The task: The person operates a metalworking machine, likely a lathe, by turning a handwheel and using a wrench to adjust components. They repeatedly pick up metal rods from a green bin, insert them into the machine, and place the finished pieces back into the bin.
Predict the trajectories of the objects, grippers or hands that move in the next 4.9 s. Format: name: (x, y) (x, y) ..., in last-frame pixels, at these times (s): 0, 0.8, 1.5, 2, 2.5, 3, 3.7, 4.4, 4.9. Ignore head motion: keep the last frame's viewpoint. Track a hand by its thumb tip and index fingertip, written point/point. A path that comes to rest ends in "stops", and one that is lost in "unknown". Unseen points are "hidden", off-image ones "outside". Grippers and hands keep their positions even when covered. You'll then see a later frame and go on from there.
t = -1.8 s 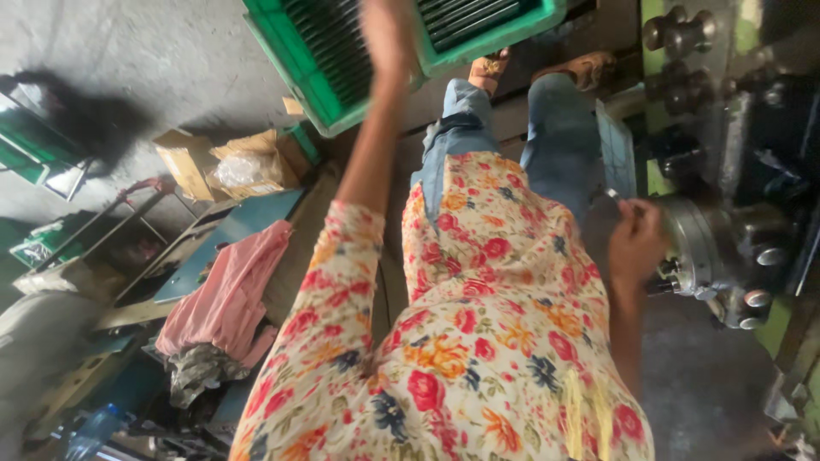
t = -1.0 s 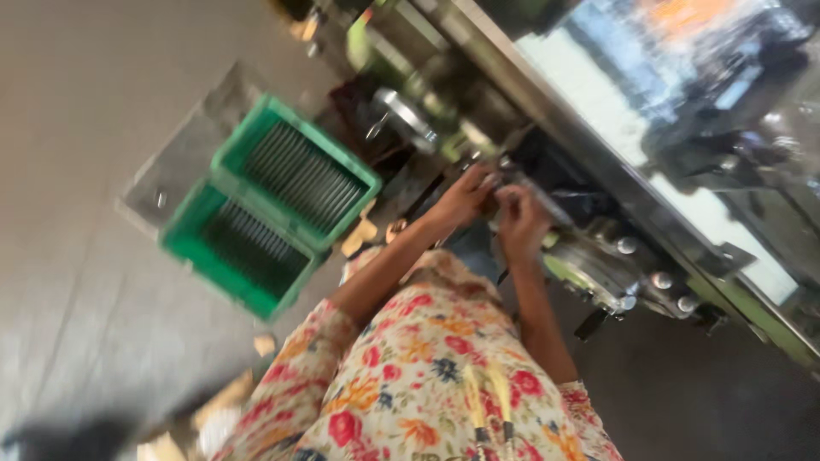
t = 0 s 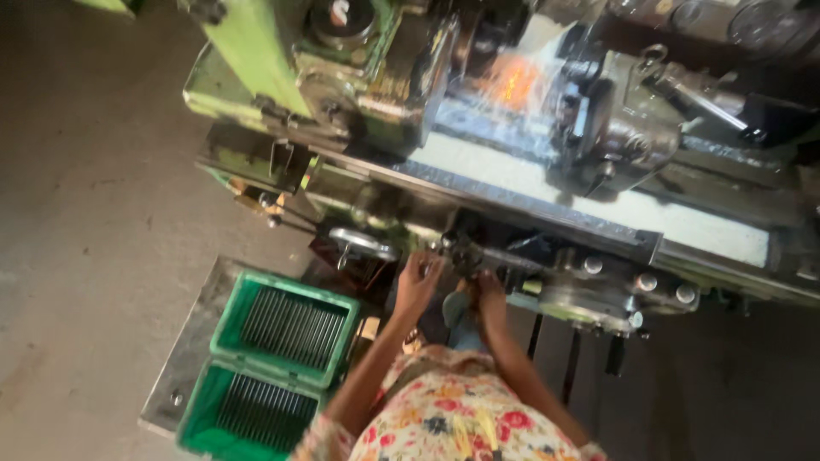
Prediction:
steel rod: hidden (421, 309) (424, 313) (480, 229) (452, 234) (461, 227) (455, 231) (522, 126) (539, 95)
small metal drive clamp: hidden (422, 280) (444, 270) (488, 227) (463, 187) (478, 177) (468, 181) (518, 84) hidden
chrome tailstock lever with black knob: (705, 102) (705, 102) (705, 102) (705, 102) (705, 102) (705, 102) (705, 102) (694, 127) (689, 132)
left hand: (441, 267)/(436, 261) (430, 280)/(427, 288) (450, 272)/(453, 281) (497, 229)/(489, 247) (475, 187)/(457, 208) (494, 177)/(489, 194) (485, 182)/(477, 199) (534, 82)/(533, 85) (529, 49)/(523, 54)
right hand: (476, 273)/(470, 281) (447, 294)/(442, 283) (470, 283)/(462, 266) (523, 238)/(538, 238) (629, 336)/(651, 324) (631, 299)/(641, 291) (631, 271)/(626, 271) (701, 160)/(747, 155) (711, 162)/(734, 161)

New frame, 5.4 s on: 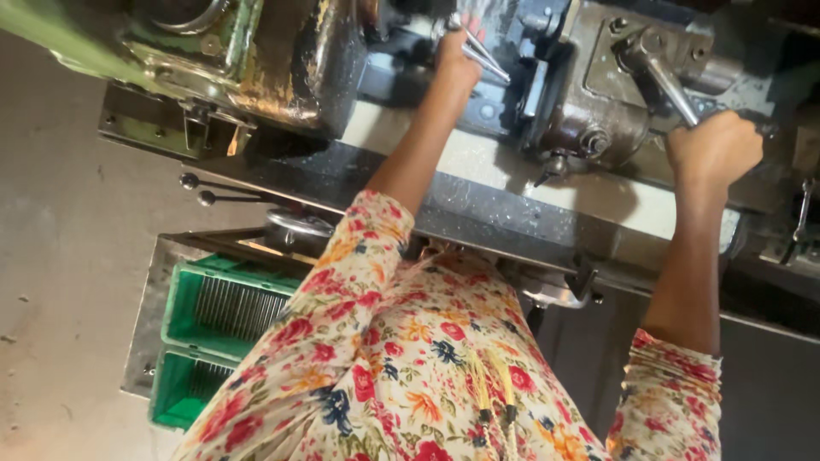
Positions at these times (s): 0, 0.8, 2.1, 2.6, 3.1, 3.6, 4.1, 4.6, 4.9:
steel rod: (484, 63) (471, 43) hidden (470, 5) (480, 4) hidden hidden hidden hidden
steel rod: (479, 47) (473, 29) hidden (471, 20) (451, 64) (273, 217) (346, 248) (346, 263) (339, 263)
small metal drive clamp: hidden (426, 43) hidden outside hidden hidden hidden hidden hidden
small metal drive clamp: (455, 23) (444, 13) hidden (427, 27) (410, 21) (272, 215) (344, 251) (347, 261) (342, 262)
chrome tailstock lever with black knob: (670, 88) (678, 81) (675, 93) (680, 88) (686, 96) stops
right hand: (691, 134)/(709, 134) (709, 116)/(728, 118) (702, 132)/(717, 132) (698, 122)/(715, 121) (593, 276)/(581, 280) (461, 241)/(459, 236) (394, 234)/(389, 253) stops

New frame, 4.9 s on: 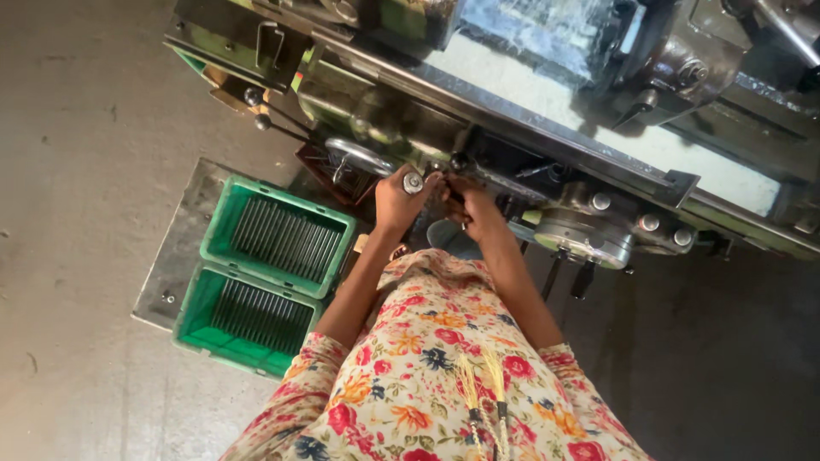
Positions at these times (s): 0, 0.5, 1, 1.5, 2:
steel rod: (413, 183) (409, 188) (388, 219) (302, 221) hidden
small metal drive clamp: (414, 183) (410, 184) (402, 169) (517, 213) (549, 237)
left hand: (439, 177)/(419, 184) (426, 176)/(414, 178) (383, 149)/(384, 175) (315, 220)/(297, 206) (312, 229)/(283, 214)
right hand: (455, 176)/(449, 187) (439, 174)/(443, 194) (394, 168)/(407, 164) (504, 201)/(507, 204) (535, 233)/(539, 237)

